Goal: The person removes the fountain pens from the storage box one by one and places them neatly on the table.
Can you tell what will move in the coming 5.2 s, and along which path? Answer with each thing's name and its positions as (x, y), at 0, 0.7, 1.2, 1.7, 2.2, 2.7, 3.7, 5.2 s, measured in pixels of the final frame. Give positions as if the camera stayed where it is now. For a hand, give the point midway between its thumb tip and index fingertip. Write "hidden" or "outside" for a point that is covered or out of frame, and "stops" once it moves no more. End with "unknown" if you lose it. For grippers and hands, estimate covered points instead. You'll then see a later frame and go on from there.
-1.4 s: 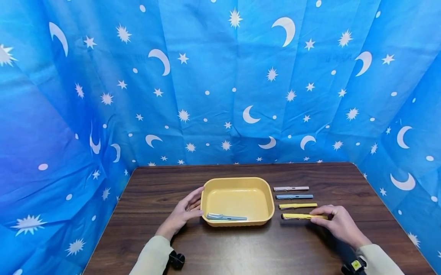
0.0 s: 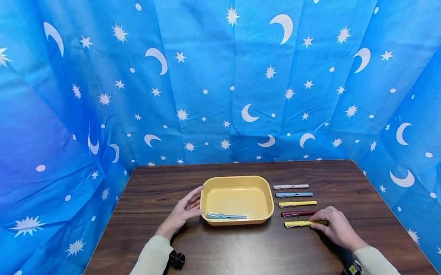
right hand: (298, 221) (298, 220) (298, 219) (297, 209) (290, 188) (265, 178) (221, 181) (218, 214)

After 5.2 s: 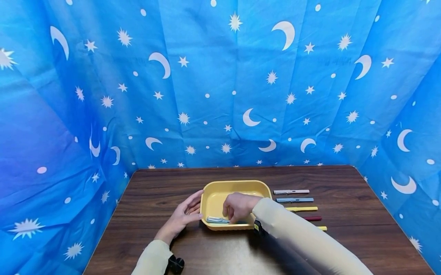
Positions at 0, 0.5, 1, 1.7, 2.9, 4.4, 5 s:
light blue fountain pen: (225, 221) (228, 221) (230, 220) (231, 215) (241, 203) (284, 200) (304, 212)
right hand: (218, 218) (224, 220) (225, 219) (225, 213) (232, 202) (275, 198) (294, 211)

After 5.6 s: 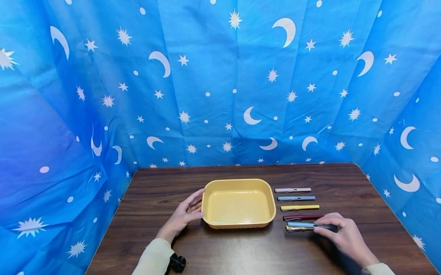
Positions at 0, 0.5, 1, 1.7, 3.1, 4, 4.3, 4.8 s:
light blue fountain pen: (311, 225) (309, 235) (311, 239) (311, 240) (310, 238) (299, 244) stops
right hand: (302, 224) (302, 231) (303, 236) (302, 237) (302, 236) (299, 214) (287, 200) (260, 186)

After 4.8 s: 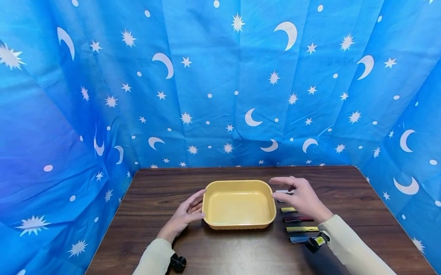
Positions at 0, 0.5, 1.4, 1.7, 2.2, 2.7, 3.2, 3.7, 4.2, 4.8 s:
pale green fountain pen: hidden hidden hidden hidden hidden hidden hidden (237, 216) (238, 209) (253, 198)
right hand: (260, 187) (233, 185) (220, 212) (223, 217) (229, 220) (232, 221) (233, 219) (232, 215) (232, 209) (245, 199)

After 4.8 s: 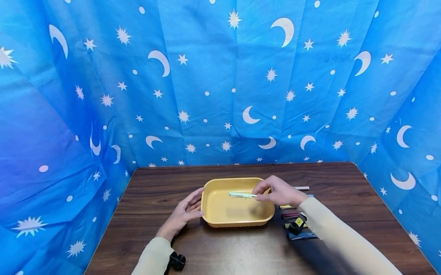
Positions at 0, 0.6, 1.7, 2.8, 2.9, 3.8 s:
pale green fountain pen: (251, 196) (270, 195) (305, 221) (313, 244) (313, 245) (315, 248)
right hand: (244, 197) (263, 195) (299, 219) (306, 240) (306, 240) (307, 245)

